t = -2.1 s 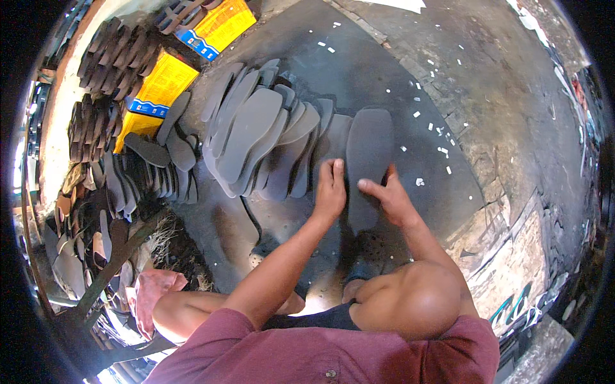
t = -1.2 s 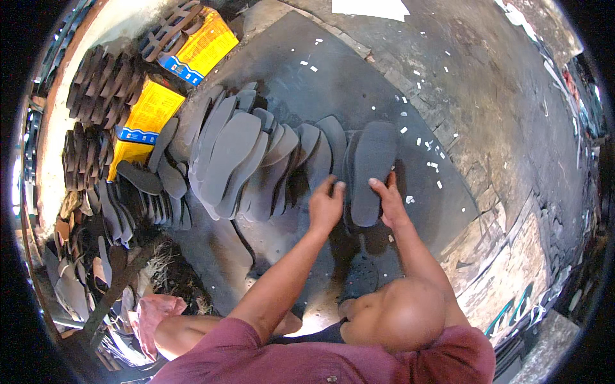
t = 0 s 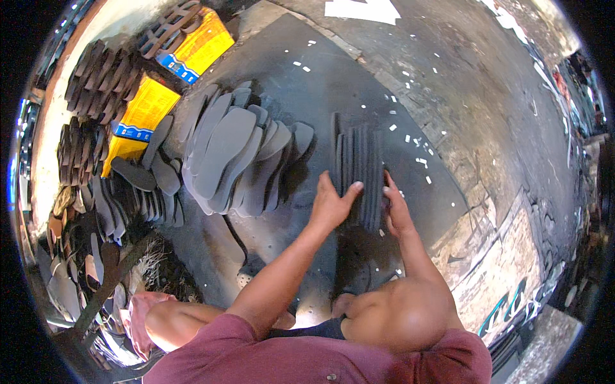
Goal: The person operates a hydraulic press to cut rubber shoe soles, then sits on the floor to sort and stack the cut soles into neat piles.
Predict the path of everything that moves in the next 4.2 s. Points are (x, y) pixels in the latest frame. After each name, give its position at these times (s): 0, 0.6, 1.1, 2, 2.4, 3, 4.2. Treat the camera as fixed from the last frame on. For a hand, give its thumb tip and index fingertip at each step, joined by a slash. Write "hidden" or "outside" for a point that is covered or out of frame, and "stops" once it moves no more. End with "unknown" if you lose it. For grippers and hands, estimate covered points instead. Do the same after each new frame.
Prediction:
stack of grey rubber soles: (358, 175) (361, 156) (353, 180) (342, 172) (348, 155) (352, 156) (355, 153)
left hand: (359, 185)/(325, 173) (355, 195)/(319, 154) (341, 202)/(317, 162) (336, 189)/(312, 168) (344, 192)/(317, 155) (343, 189)/(318, 162) (322, 150)/(331, 155)
right hand: (387, 186)/(379, 172) (361, 192)/(392, 155) (351, 202)/(375, 161) (346, 183)/(365, 166) (355, 190)/(382, 157) (356, 187)/(380, 161) (370, 161)/(357, 155)

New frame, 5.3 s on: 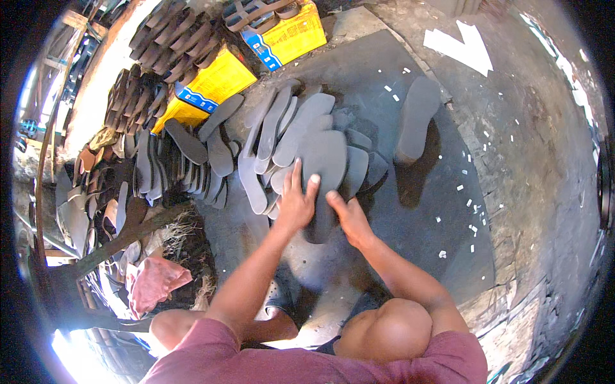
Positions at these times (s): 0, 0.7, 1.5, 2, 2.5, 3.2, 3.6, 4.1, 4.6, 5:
stack of grey rubber soles: (327, 178) (359, 211) (411, 238) (413, 237) (410, 243) (409, 255) (399, 231) (404, 239) (395, 233) (390, 236)
left hand: (314, 179)/(293, 162) (339, 212)/(339, 210) (409, 259)/(396, 231) (382, 238)/(366, 222) (391, 239)/(377, 223) (395, 252)/(378, 223) (389, 253)/(379, 215) (386, 253)/(385, 213) (387, 247)/(372, 220) (386, 248)/(371, 219)
right hand: (330, 195)/(331, 188) (371, 225)/(376, 205) (410, 243)/(429, 232) (412, 241)/(436, 231) (429, 250)/(449, 247) (431, 255)/(442, 260) (393, 243)/(418, 226) (392, 259)/(432, 227) (394, 243)/(415, 231) (389, 243)/(407, 229)

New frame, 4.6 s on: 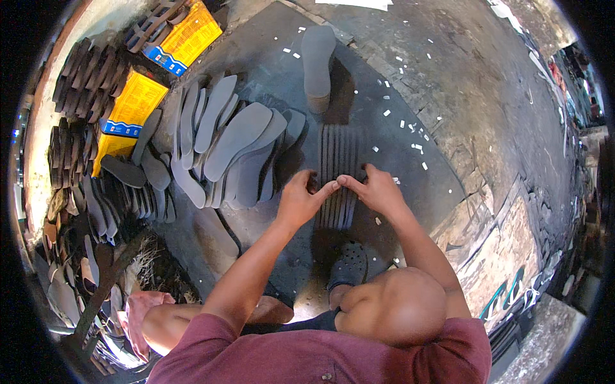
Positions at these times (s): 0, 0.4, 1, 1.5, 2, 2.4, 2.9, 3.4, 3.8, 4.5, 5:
stack of grey rubber soles: (337, 175) (336, 182) (334, 174) (316, 167) (317, 79) (324, 51) stops
stack of grey rubber soles: (240, 146) (240, 146) (240, 146) (240, 146) (240, 146) (240, 146) (254, 142) (255, 138) (282, 154) (325, 191) (393, 157)
left hand: (336, 191)/(312, 172) (337, 195)/(313, 173) (331, 195)/(312, 166) (330, 196)/(301, 177) (274, 131)/(239, 112) (208, 126)/(176, 126) (239, 151)/(217, 136) (250, 157)/(238, 149) (274, 188)/(258, 178) (312, 190)/(300, 187) (288, 190)/(264, 178)
right hand: (340, 184)/(360, 169) (338, 188)/(354, 171) (340, 194)/(357, 159) (330, 189)/(344, 168) (320, 76)/(318, 72) (330, 45)/(343, 51) (255, 153)/(283, 157) (252, 148)/(281, 143) (281, 174)/(306, 151) (336, 196)/(338, 185) (386, 188)/(411, 163)

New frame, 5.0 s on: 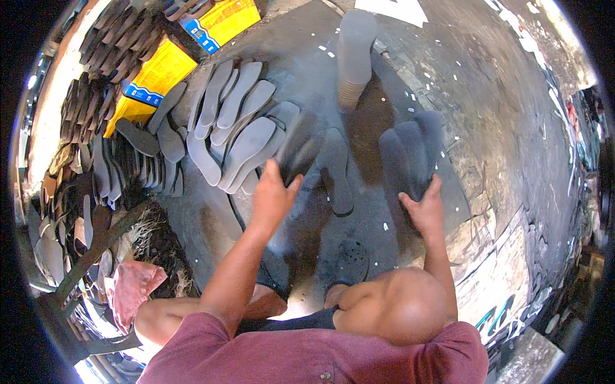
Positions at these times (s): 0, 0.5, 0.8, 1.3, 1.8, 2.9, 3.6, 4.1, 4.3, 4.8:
stack of grey rubber soles: (411, 165) (326, 171) (332, 173) (342, 158) (341, 191) (344, 181) (405, 136) (392, 82) (388, 66) (386, 65)
left hand: (304, 182)/(282, 166) (302, 163)/(286, 161) (329, 163)/(309, 159) (345, 209)/(322, 157) (325, 222)/(310, 157) (312, 162)/(305, 146) (370, 186)/(350, 187) (235, 146)/(223, 86) (209, 182)/(183, 139) (266, 181)/(234, 154)
right hand: (398, 195)/(425, 175) (336, 172)/(356, 157) (346, 159)/(344, 160) (336, 220)/(360, 155) (340, 221)/(356, 163) (350, 210)/(367, 163) (384, 160)/(421, 146) (379, 78)/(370, 88) (378, 74)/(377, 93) (399, 127)/(412, 130)

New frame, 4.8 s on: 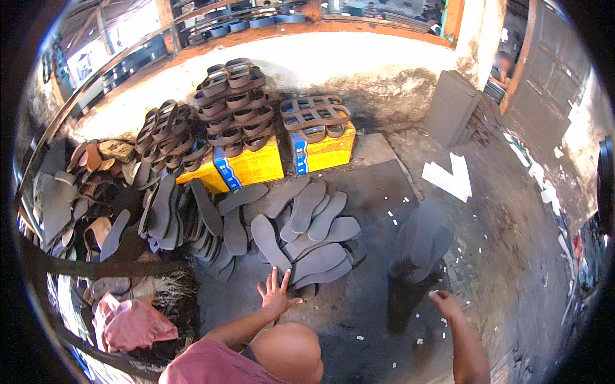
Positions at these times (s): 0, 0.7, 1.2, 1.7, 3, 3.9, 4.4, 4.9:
stack of grey rubber soles: (313, 211) (329, 220) (327, 228) (344, 281) (356, 308) (422, 238) (423, 233) (423, 233)
small stack of grey rubber soles: hidden hidden hidden hidden (328, 237) (328, 237) (331, 240) (334, 258)
left hand: (304, 305)/(286, 272) (326, 236)/(305, 210) (318, 244)/(295, 215) (310, 261)/(297, 247) (303, 259)/(297, 240) (405, 236)/(405, 247) (328, 264)/(317, 233) (327, 275)/(316, 249)
right hand: (427, 294)/(434, 295) (333, 283)/(338, 292) (349, 277)/(369, 273) (340, 296)/(351, 287) (342, 328)/(368, 315) (433, 250)/(423, 255) (362, 291)/(361, 295) (348, 277)/(355, 282)

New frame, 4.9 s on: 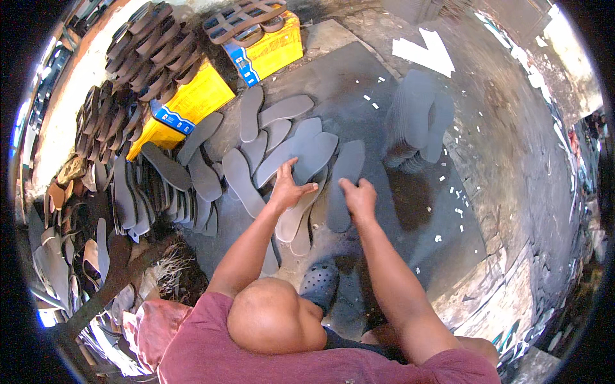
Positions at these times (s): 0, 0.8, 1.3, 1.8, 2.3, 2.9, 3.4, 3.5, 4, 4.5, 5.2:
small stack of grey rubber soles: (317, 163) (332, 176) (352, 194) (359, 197) (356, 192) (439, 117) (445, 116) stops
small bunch of grey rubber soles: (242, 181) (242, 181) (242, 181) (242, 181) (242, 181) (232, 173) (277, 153) (281, 155) (314, 197) (320, 217) (325, 205)
left hand: (316, 185)/(294, 159) (329, 183)/(316, 181) (355, 224)/(332, 153) (357, 225)/(345, 168) (275, 171)/(265, 153) (243, 183)/(215, 179) (278, 172)/(257, 151) (287, 175)/(266, 154) (307, 198)/(289, 192) (314, 205)/(297, 204) (337, 227)/(318, 177)
right hand: (339, 180)/(349, 183) (329, 187)/(332, 194) (348, 216)/(371, 165) (349, 219)/(355, 184) (353, 218)/(378, 195) (442, 109)/(438, 122) (421, 157)/(426, 157) (357, 188)/(362, 186) (328, 202)/(343, 193) (322, 221)/(332, 220) (325, 227)/(335, 191)

